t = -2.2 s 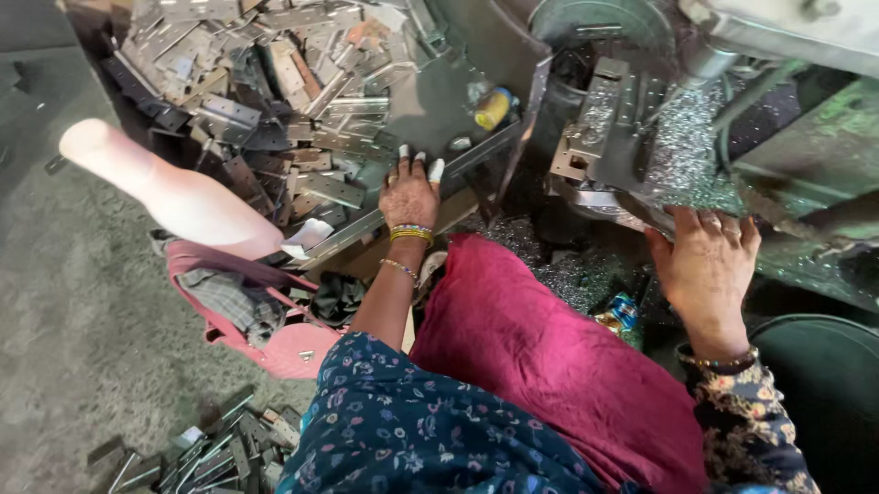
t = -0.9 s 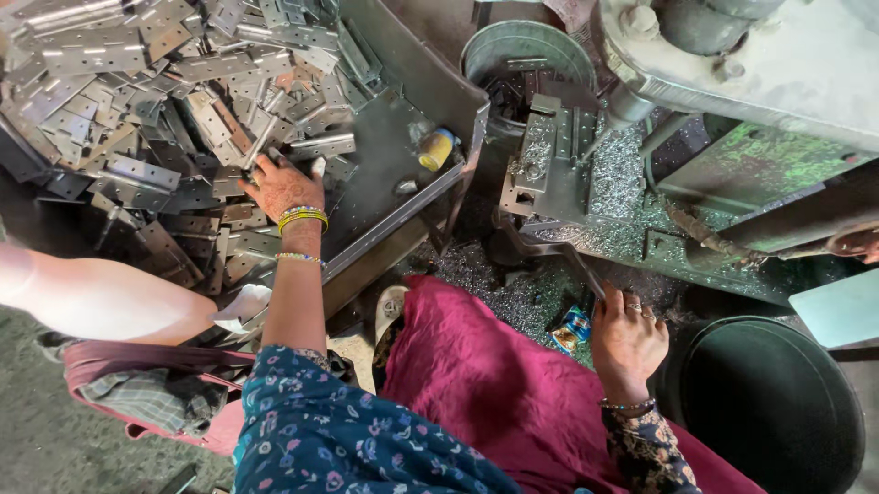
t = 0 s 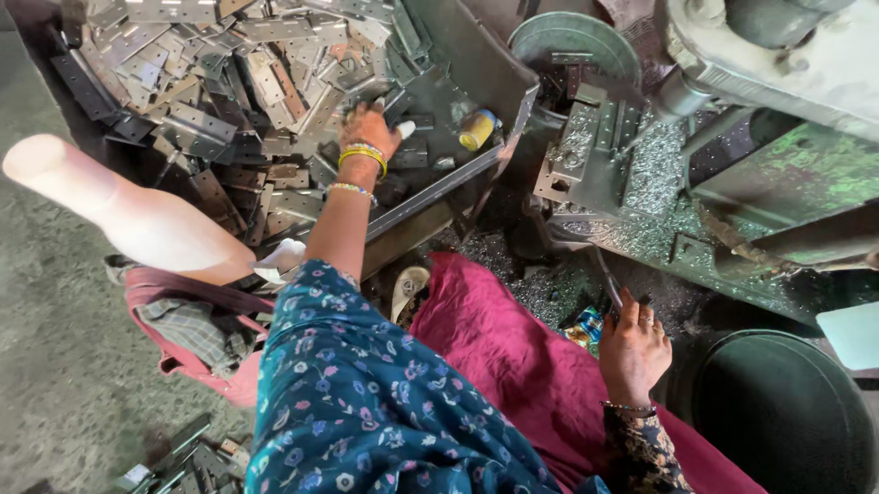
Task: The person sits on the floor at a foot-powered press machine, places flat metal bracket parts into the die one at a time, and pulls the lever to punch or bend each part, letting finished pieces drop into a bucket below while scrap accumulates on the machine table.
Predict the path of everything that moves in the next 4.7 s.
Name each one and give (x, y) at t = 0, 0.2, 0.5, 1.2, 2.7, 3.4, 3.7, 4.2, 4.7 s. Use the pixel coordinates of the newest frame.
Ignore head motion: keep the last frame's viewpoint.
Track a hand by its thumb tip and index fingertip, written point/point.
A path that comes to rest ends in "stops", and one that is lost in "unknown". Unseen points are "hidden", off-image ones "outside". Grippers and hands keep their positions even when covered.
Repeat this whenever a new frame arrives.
bent metal lever handle: (603, 272) (606, 274) (604, 275) (606, 288) (588, 292) (593, 284) (586, 290) (598, 276) (602, 279)
steel hinge with holes: (389, 104) (412, 116) (419, 137) (596, 191) (600, 151) (607, 133) (609, 127) (611, 162) (597, 184)
left hand: (401, 131)/(373, 97) (404, 117)/(396, 104) (402, 143)/(400, 136) (601, 231)/(602, 211) (592, 186)/(590, 166) (608, 163)/(602, 143) (602, 160)/(598, 144) (602, 205)/(614, 191) (592, 218)/(582, 192)
right hand: (608, 317)/(627, 289) (610, 321)/(628, 290) (607, 324)/(627, 291) (621, 338)/(633, 301) (601, 329)/(605, 326) (610, 327)/(618, 322) (596, 331)/(605, 326) (605, 309)/(616, 306) (610, 309)/(623, 309)

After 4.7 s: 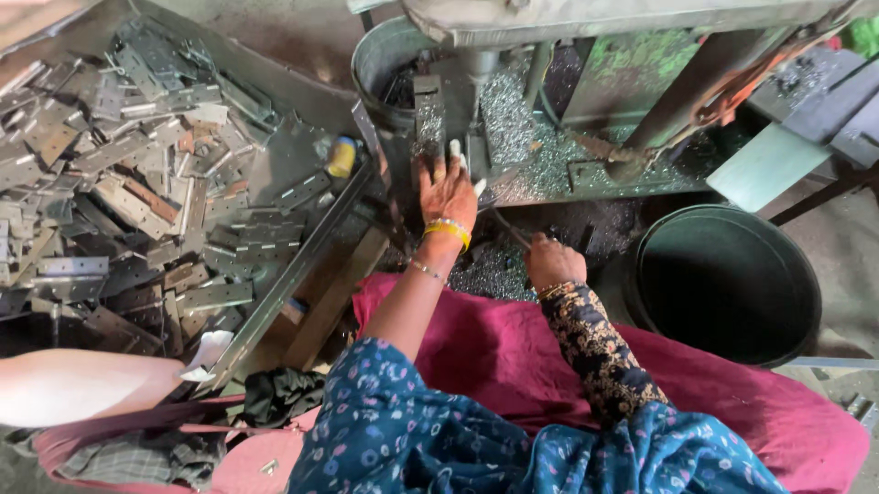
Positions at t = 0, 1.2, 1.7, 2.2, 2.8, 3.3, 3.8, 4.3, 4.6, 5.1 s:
bent metal lever handle: (510, 229) (511, 236) (513, 242) (519, 228) (518, 226) (501, 217) (534, 238) (516, 228) (514, 230) (513, 236)
steel hinge with holes: (466, 151) (458, 111) (453, 99) hidden hidden hidden hidden hidden hidden hidden
steel hinge with holes: (304, 191) (304, 191) (304, 191) (304, 191) (292, 189) (444, 214) (502, 247) (469, 153) (465, 140) (463, 122)
left hand: (473, 182)/(457, 163) (462, 135)/(451, 117) (467, 125)/(456, 114) (395, 206)/(383, 178) (294, 188)/(294, 183) (458, 230)/(454, 222) (480, 258)/(485, 247) (488, 176)/(460, 154) (481, 166)/(463, 152) (471, 150)/(461, 137)
right hand: (527, 252)/(539, 246) (527, 269)/(540, 261) (526, 273)/(539, 263) (548, 261)/(553, 239) (549, 257)/(549, 234) (496, 266)/(505, 221) (518, 266)/(507, 250) (541, 255)/(545, 243) (543, 261)/(548, 254) (544, 263)/(548, 255)

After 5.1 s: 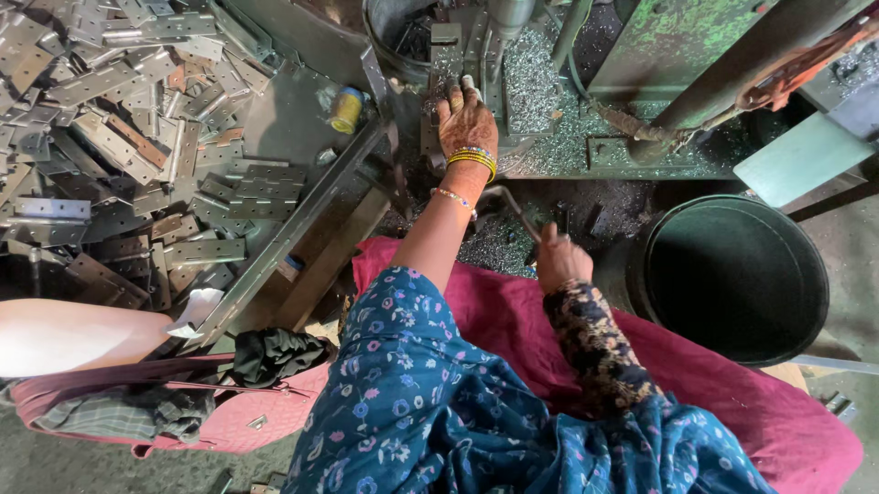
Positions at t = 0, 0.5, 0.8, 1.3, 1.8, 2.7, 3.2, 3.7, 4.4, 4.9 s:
steel hinge with holes: (478, 82) (474, 71) (474, 62) (479, 60) (483, 87) hidden hidden hidden hidden hidden
steel hinge with holes: hidden hidden hidden hidden hidden hidden (276, 185) (283, 162) (480, 94) (478, 91)
left hand: (483, 114)/(474, 99) (481, 101)/(469, 75) (479, 92)/(472, 73) (480, 86)/(473, 65) (493, 118)/(472, 93) (451, 157)/(453, 138) (284, 217)/(271, 170) (294, 173)/(295, 163) (481, 110)/(475, 94) (501, 114)/(471, 90)

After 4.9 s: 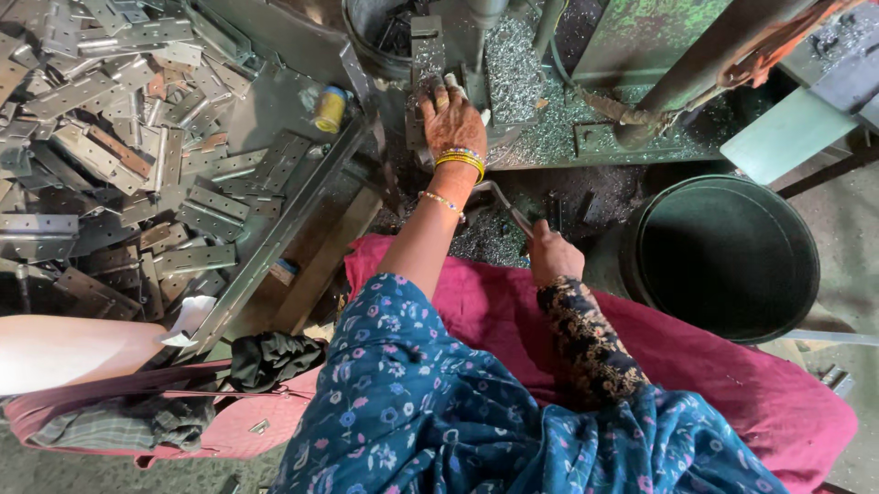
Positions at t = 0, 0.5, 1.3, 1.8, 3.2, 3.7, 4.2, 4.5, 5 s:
steel hinge with holes: (460, 85) (458, 88) (458, 64) (460, 55) (461, 86) (458, 76) (458, 67) (457, 68) (457, 53)
left hand: (484, 107)/(453, 85) (471, 125)/(455, 99) (465, 86)/(453, 67) (464, 74)/(454, 58) (484, 111)/(455, 88) (466, 104)/(457, 86) (463, 92)/(453, 67) (459, 102)/(450, 83) (462, 79)/(451, 60)
right hand: (530, 234)/(541, 231) (521, 245)/(535, 231) (525, 245)/(541, 230) (522, 250)/(538, 238) (530, 237)/(542, 236) (524, 244)/(531, 239) (525, 238)/(536, 232) (524, 235)/(536, 233) (525, 251)/(533, 241)

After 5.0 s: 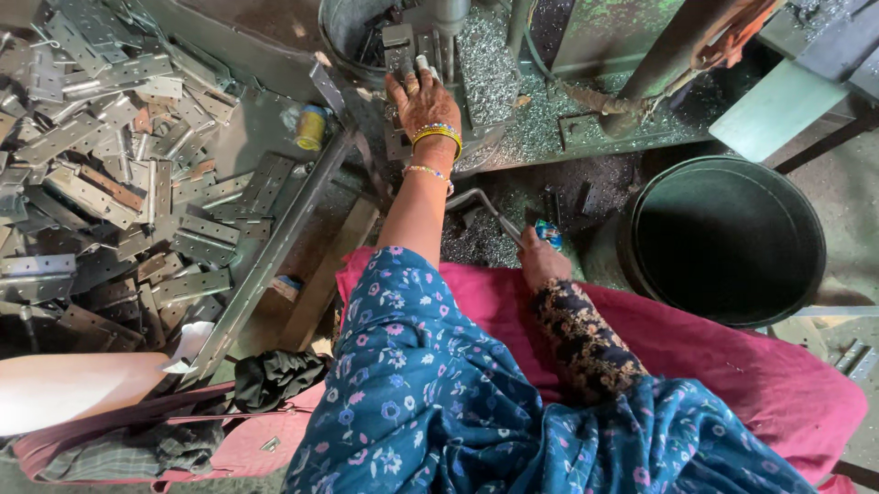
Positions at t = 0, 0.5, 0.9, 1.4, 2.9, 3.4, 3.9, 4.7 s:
steel hinge with holes: (265, 184) (259, 172) (255, 163) (442, 103) (438, 92) (436, 83) hidden hidden
left hand: (439, 83)/(427, 65) (306, 173)/(279, 150) (242, 171)/(242, 169) (445, 139)/(429, 109) (444, 114)/(436, 98) (437, 116)/(432, 102) (247, 77)/(227, 58) (408, 108)/(404, 90)
right hand: (521, 248)/(529, 237) (531, 237)/(545, 225) (530, 239)/(543, 229) (526, 238)/(537, 232) (521, 234)/(536, 227) (526, 239)/(537, 228) (525, 230)/(539, 222) (527, 230)/(541, 221)

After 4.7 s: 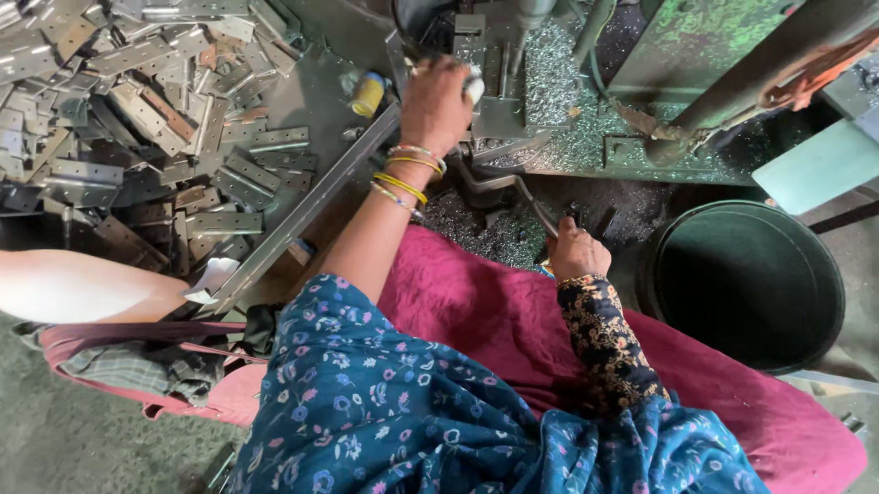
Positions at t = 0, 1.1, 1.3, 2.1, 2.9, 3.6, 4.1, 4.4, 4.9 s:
steel hinge with holes: hidden (493, 81) (494, 69) (501, 89) (493, 90) (489, 58) (490, 57) (493, 46) hidden
left hand: (463, 96)/(462, 79) (494, 108)/(487, 88) (494, 102)/(488, 85) (517, 98)/(511, 97) (503, 122)/(489, 103) (494, 86)/(487, 70) (492, 103)/(487, 93) (495, 80)/(489, 75) (447, 118)/(440, 95)
right hand: (550, 238)/(565, 232) (546, 246)/(561, 243) (536, 253)/(552, 245) (546, 233)/(562, 224) (538, 255)/(551, 244) (545, 244)/(557, 238) (533, 253)/(550, 243) (548, 241)/(564, 235) (545, 250)/(566, 243)

